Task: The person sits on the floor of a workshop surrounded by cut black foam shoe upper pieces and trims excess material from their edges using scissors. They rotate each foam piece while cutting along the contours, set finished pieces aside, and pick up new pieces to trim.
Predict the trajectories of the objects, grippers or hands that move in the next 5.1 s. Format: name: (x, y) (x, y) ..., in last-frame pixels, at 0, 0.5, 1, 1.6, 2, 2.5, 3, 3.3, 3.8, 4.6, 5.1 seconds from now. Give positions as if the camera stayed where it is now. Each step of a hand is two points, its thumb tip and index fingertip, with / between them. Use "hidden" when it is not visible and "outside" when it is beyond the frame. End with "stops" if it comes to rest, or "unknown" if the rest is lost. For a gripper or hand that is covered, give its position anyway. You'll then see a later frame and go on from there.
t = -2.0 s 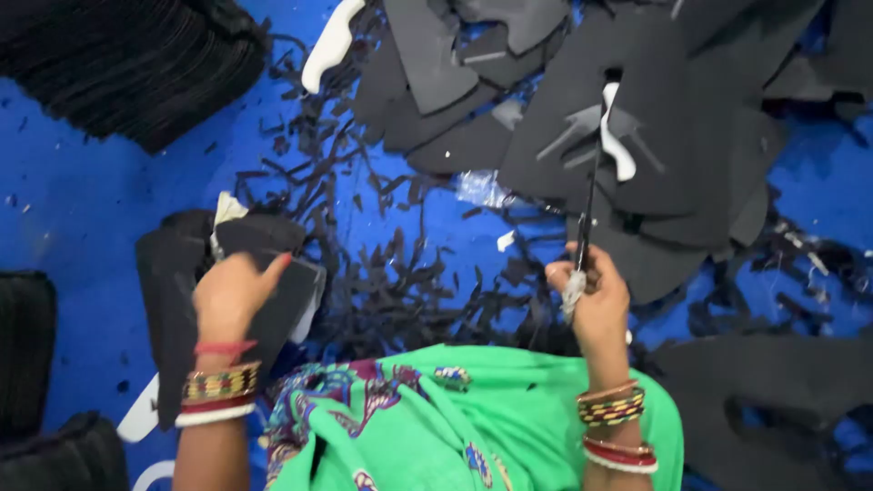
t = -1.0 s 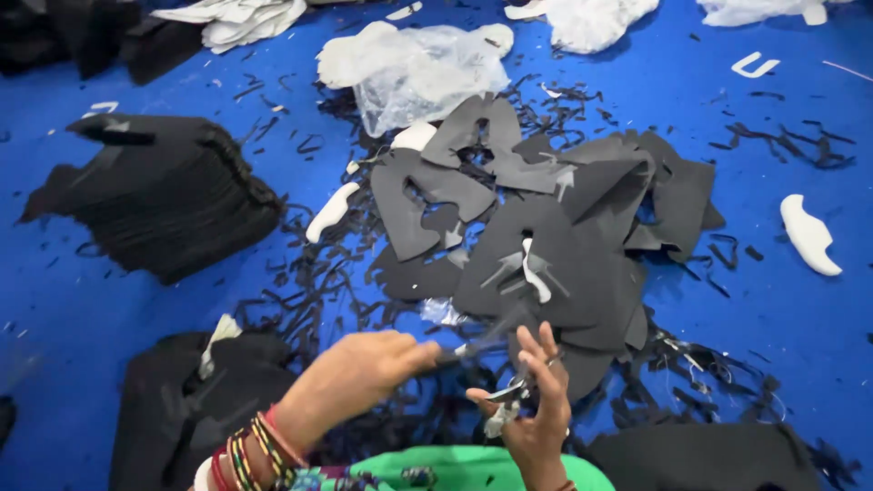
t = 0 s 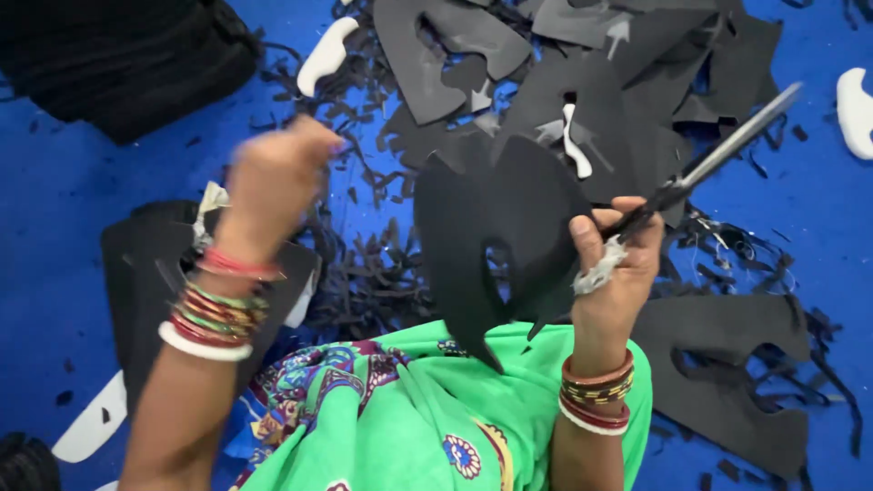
large metal scissors: (675, 191) (561, 212) (669, 203) (561, 192) (407, 292) (424, 277) (423, 286) (426, 281) (421, 294) (437, 302) (469, 269)
black foam shoe upper piece: (498, 225) (438, 290) (524, 179) (373, 227) (213, 261) (241, 272) (215, 270) (236, 267) (260, 278) (331, 278) (233, 202)
left hand: (324, 145)/(330, 148) (286, 63)/(283, 50) (326, 187)/(292, 114) (346, 263)/(395, 245) (156, 279)/(243, 228) (204, 293)/(273, 237) (177, 309)/(242, 239) (226, 315)/(269, 238) (205, 267)/(285, 239) (299, 249)/(353, 275) (272, 244)/(304, 188)
right hand: (576, 223)/(617, 205) (504, 268)/(525, 229) (582, 222)/(615, 210) (511, 228)/(549, 209) (425, 304)/(426, 277) (428, 297)/(438, 266) (431, 298)/(439, 272) (436, 288)/(439, 265) (439, 297)/(436, 277) (460, 284)/(448, 271) (448, 285)/(469, 265)

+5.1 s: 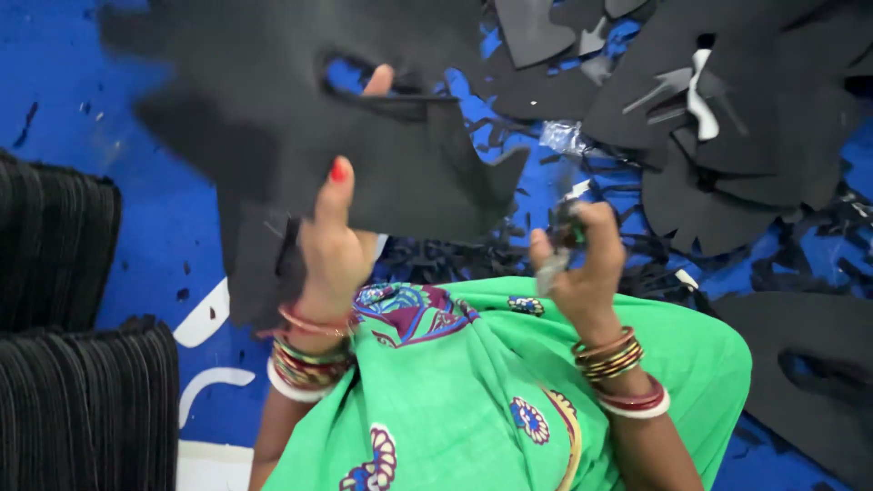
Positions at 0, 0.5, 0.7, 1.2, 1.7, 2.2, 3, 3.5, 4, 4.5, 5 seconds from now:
large metal scissors: (565, 218) (528, 208) (505, 229) (502, 234) (519, 232) (522, 229) (501, 233) (496, 233) (501, 222) (507, 209) (558, 186)
black foam shoe upper piece: (321, 116) (296, 175) (300, 172) (306, 193) (370, 180) (374, 191) (346, 178) (374, 176) (519, 164) (468, 262) (474, 198)
left hand: (355, 163)/(392, 107) (365, 246)/(348, 155) (370, 243)/(355, 155) (373, 256)/(350, 164) (391, 255)/(395, 207) (384, 230)/(431, 191) (339, 195)/(387, 168) (376, 216)/(416, 188) (540, 344)/(515, 215) (473, 270)/(487, 261) (472, 231)/(490, 213)
right hand: (537, 233)/(566, 214) (532, 247)/(548, 207) (518, 250)/(529, 220) (511, 258)/(514, 228) (541, 238)/(547, 216) (544, 239)/(545, 221) (514, 254)/(524, 225) (515, 248)/(517, 231) (555, 230)/(564, 193) (489, 261)/(507, 229) (504, 232)/(532, 210)

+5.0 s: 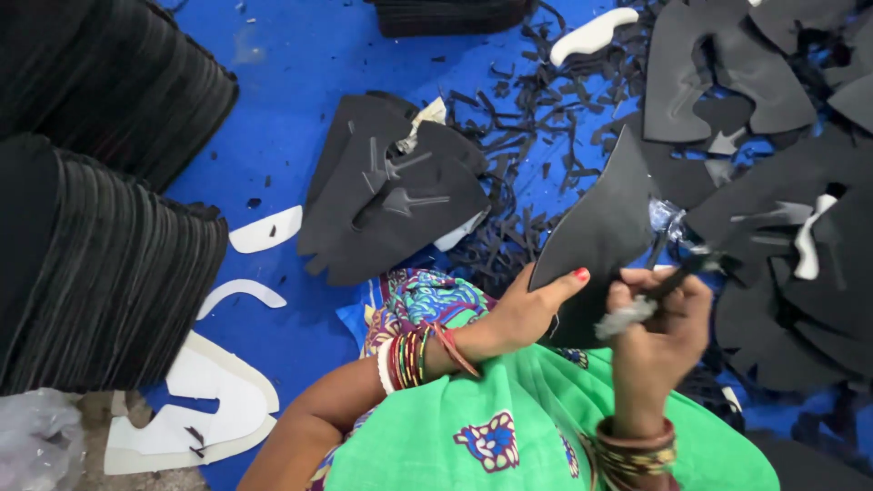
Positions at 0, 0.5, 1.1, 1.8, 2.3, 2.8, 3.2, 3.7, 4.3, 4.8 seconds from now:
large metal scissors: (693, 267) (715, 258) (704, 263) (584, 299) (577, 297) (589, 291) (592, 291) (717, 279) (598, 255) (628, 270)
black foam shoe upper piece: (600, 245) (603, 254) (592, 258) (514, 206) (532, 206) (545, 201) (548, 203) (578, 256) (564, 212) (511, 196)
left hand: (583, 273)/(602, 265) (583, 284)/(602, 278) (583, 282)/(599, 273) (503, 217)/(530, 195) (513, 235)/(523, 212) (530, 235)/(548, 216) (529, 247)/(531, 217) (519, 273)/(585, 261) (563, 277)/(563, 255) (538, 248)/(544, 229)
right hand: (619, 286)/(656, 277) (624, 294)/(660, 281) (618, 290)/(658, 281) (579, 328)/(611, 296) (585, 316)/(602, 298) (577, 314)/(607, 294) (585, 311)/(606, 296) (626, 291)/(663, 290) (597, 287)/(619, 269) (595, 286)/(628, 273)

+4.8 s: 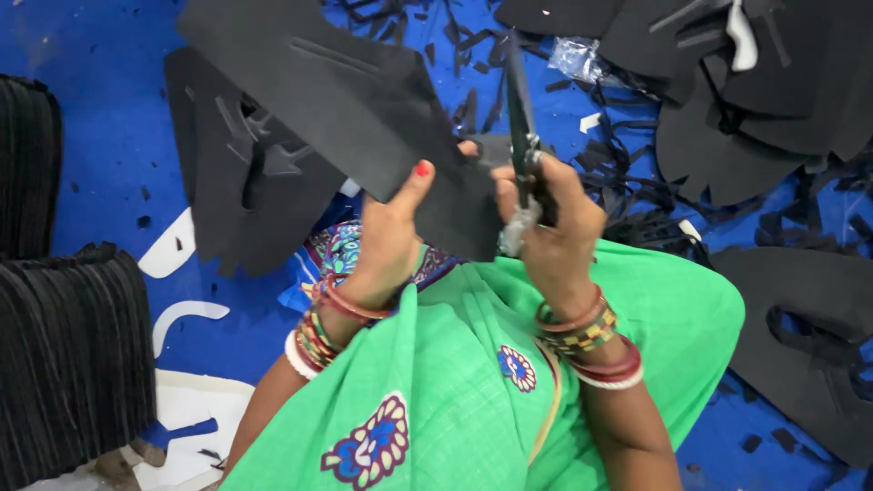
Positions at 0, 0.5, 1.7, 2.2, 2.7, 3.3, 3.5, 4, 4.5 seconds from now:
large metal scissors: (527, 153) (486, 191) (474, 186) (489, 184) (590, 153) (499, 170) (500, 162) (582, 116) (654, 102)
black foam shoe upper piece: (368, 116) (343, 124) (318, 128) (330, 128) (305, 130) (305, 148) (319, 151) (454, 205) hidden
left hand: (423, 166)/(428, 138) (370, 162)/(384, 136) (385, 191)/(390, 148) (342, 184)/(367, 146) (342, 165)/(379, 98) (428, 242)/(427, 216) (373, 193)/(430, 153) (468, 191)/(429, 95) unknown
right hand: (500, 185)/(526, 158) (509, 208)/(513, 179) (484, 232)/(505, 179) (504, 226)/(510, 188) (548, 211)/(588, 178) (507, 193)/(525, 166) (508, 193)/(523, 167) (533, 165)/(537, 149) (585, 147)/(609, 133)

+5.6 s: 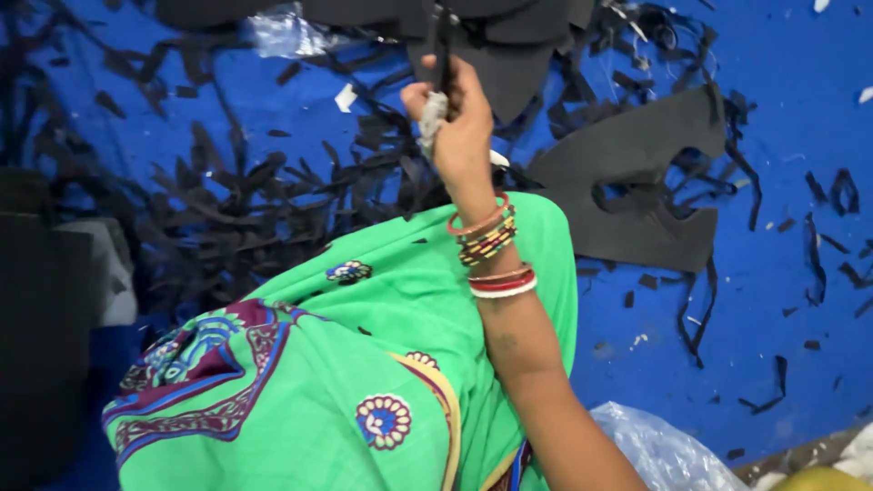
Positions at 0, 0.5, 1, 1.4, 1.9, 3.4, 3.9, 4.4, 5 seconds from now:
large metal scissors: (441, 41) (418, 76) (545, 88) (748, 20) outside (304, 232) (295, 253) (291, 254) (280, 274)
black foam shoe upper piece: (634, 184) (634, 184) (614, 152) (640, 138) hidden hidden hidden hidden hidden
right hand: (410, 93)/(433, 59) (388, 106)/(410, 71) (561, 109)/(559, 88) (665, 59)/(738, 17) (370, 121)/(419, 76) (328, 236)/(324, 209) (323, 256)/(311, 229) (314, 259)/(303, 230) (317, 270)/(302, 250)

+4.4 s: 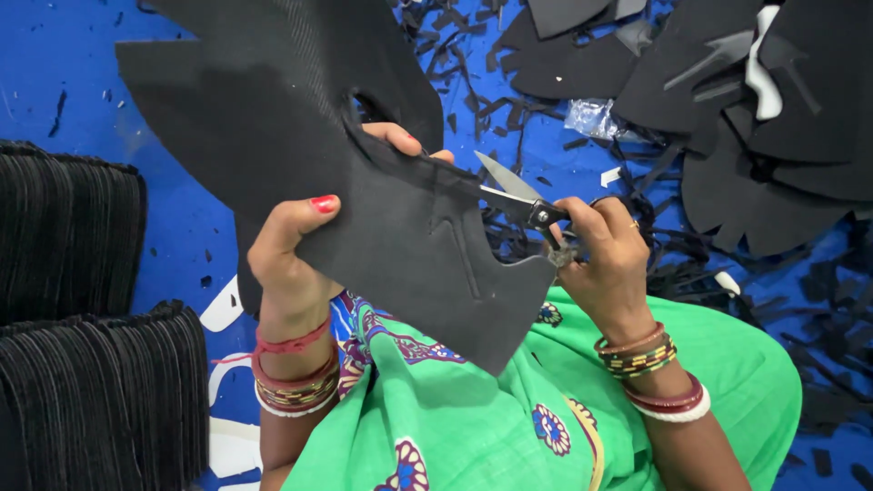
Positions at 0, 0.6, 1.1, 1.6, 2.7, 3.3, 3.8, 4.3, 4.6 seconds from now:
large metal scissors: (542, 214) (523, 226) (517, 244) (552, 219) (523, 210) (513, 223) (534, 228) (526, 226) (525, 224)
black foam shoe upper piece: (341, 157) (330, 153) (389, 164) (380, 168) (335, 164) (332, 183) (375, 169) (410, 171) (409, 168)
left hand: (328, 202)/(396, 149) (355, 220)/(395, 148) (367, 215)/(386, 184) (368, 212)/(388, 177) (357, 225)/(358, 125) (403, 256)/(364, 143) (362, 222)/(395, 126) (417, 252)/(423, 235) (388, 273)/(410, 252)
right hand: (552, 228)/(562, 200) (547, 239)/(549, 216) (549, 244)/(546, 224) (543, 237)/(562, 212) (533, 247)/(548, 207) (516, 249)/(533, 214) (564, 239)/(567, 214) (558, 230)/(563, 209) (547, 238)/(552, 216)

